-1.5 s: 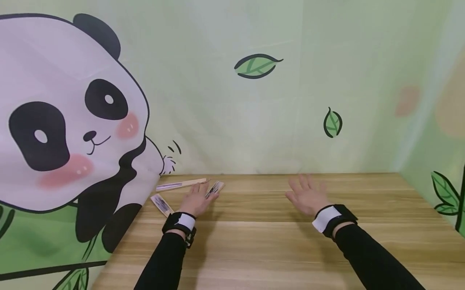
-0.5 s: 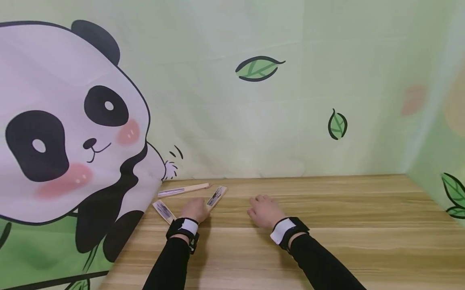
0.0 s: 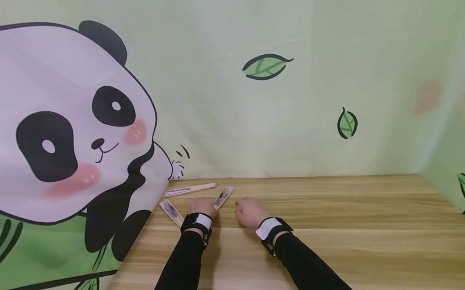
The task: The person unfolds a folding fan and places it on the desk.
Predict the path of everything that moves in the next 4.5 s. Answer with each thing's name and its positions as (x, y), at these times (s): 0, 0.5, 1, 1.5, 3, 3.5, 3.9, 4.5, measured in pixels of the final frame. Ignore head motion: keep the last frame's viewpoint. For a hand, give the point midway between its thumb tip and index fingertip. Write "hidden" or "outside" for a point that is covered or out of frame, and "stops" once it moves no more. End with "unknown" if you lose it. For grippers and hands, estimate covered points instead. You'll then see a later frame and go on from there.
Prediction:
wooden folding fan with blossom print: (221, 200) (221, 199) (218, 200) (236, 196) (307, 187) (301, 184) (301, 180) (298, 172)
left hand: (212, 207) (212, 205) (211, 204) (231, 203) (301, 185) (294, 183) (292, 180) (286, 175)
right hand: (233, 202) (223, 209) (223, 212) (237, 199) (297, 186) (292, 184) (297, 182) (300, 177)

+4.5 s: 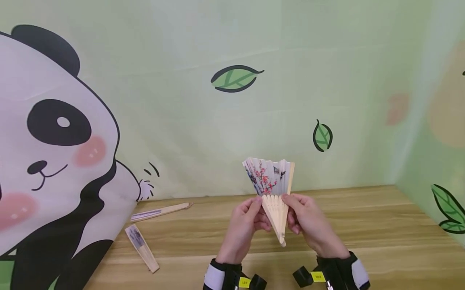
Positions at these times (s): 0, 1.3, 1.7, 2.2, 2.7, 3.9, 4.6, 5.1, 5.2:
wooden folding fan with blossom print: (273, 193) (269, 184) (269, 182) (270, 181) (271, 179) (274, 171) stops
left hand: (261, 196) (247, 191) (246, 191) stops
right hand: (276, 198) (283, 191) (283, 189) (287, 188) (289, 186) (299, 184) stops

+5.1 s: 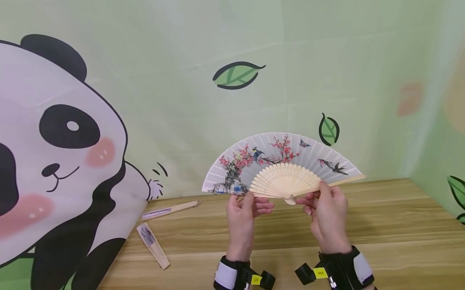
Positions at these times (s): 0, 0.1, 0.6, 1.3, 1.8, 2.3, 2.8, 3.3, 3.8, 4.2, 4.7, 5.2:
wooden folding fan with blossom print: (283, 165) (283, 165) (284, 164) (317, 176) (352, 192) (372, 205) (383, 207) (382, 211) stops
left hand: (250, 187) (250, 187) (251, 187) (285, 196) (317, 203) (333, 209) (346, 211) (345, 213) (332, 217) (291, 210) (214, 211) (163, 228)
right hand: (310, 179) (309, 179) (311, 179) (343, 190) (366, 206) (381, 217) (398, 217) (397, 222) (409, 208) (340, 193) (253, 207) (190, 234)

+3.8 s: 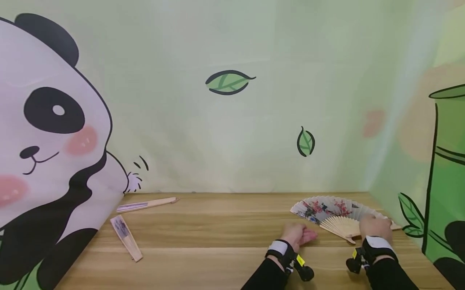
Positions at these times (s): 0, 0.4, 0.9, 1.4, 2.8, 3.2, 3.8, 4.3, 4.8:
wooden folding fan with pale print: (126, 238) (126, 238) (126, 238) (126, 238) (128, 233) (149, 221) (221, 195) (252, 194) (248, 198)
left hand: (298, 219) (264, 210) (193, 207) (140, 220) (133, 242) (155, 223) (221, 199) (247, 199) (243, 200)
right hand: (361, 214) (307, 198) (230, 205) (166, 228) (135, 251) unknown

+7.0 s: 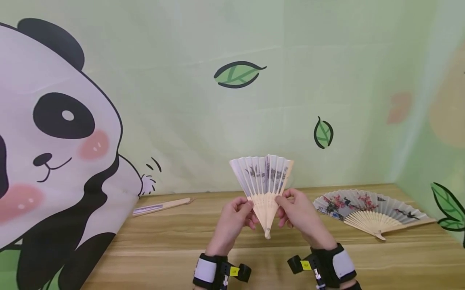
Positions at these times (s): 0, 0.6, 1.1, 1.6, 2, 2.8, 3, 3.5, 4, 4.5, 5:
wooden folding fan with pale print: (263, 191) (263, 190) (263, 189) (263, 189) (262, 186) (262, 186) (263, 184) (264, 182) (264, 180) (268, 178) (272, 177)
left hand: (251, 198) (249, 197) (247, 197) (244, 195) (237, 189) (223, 185) stops
right hand: (271, 195) (273, 195) (273, 194) (276, 193) (279, 188) (284, 185) (285, 184) (287, 182) (289, 183) (294, 181) (301, 183)

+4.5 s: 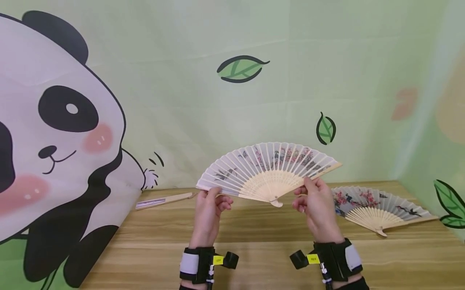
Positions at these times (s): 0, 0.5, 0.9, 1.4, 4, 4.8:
wooden folding fan with pale print: (270, 172) (273, 174) (279, 175) (295, 192) (332, 277) (332, 277)
left hand: (219, 180) (222, 180) (221, 180) (226, 187) (250, 236) unknown
right hand: (296, 176) (303, 178) (308, 179) (317, 194) (344, 251) unknown

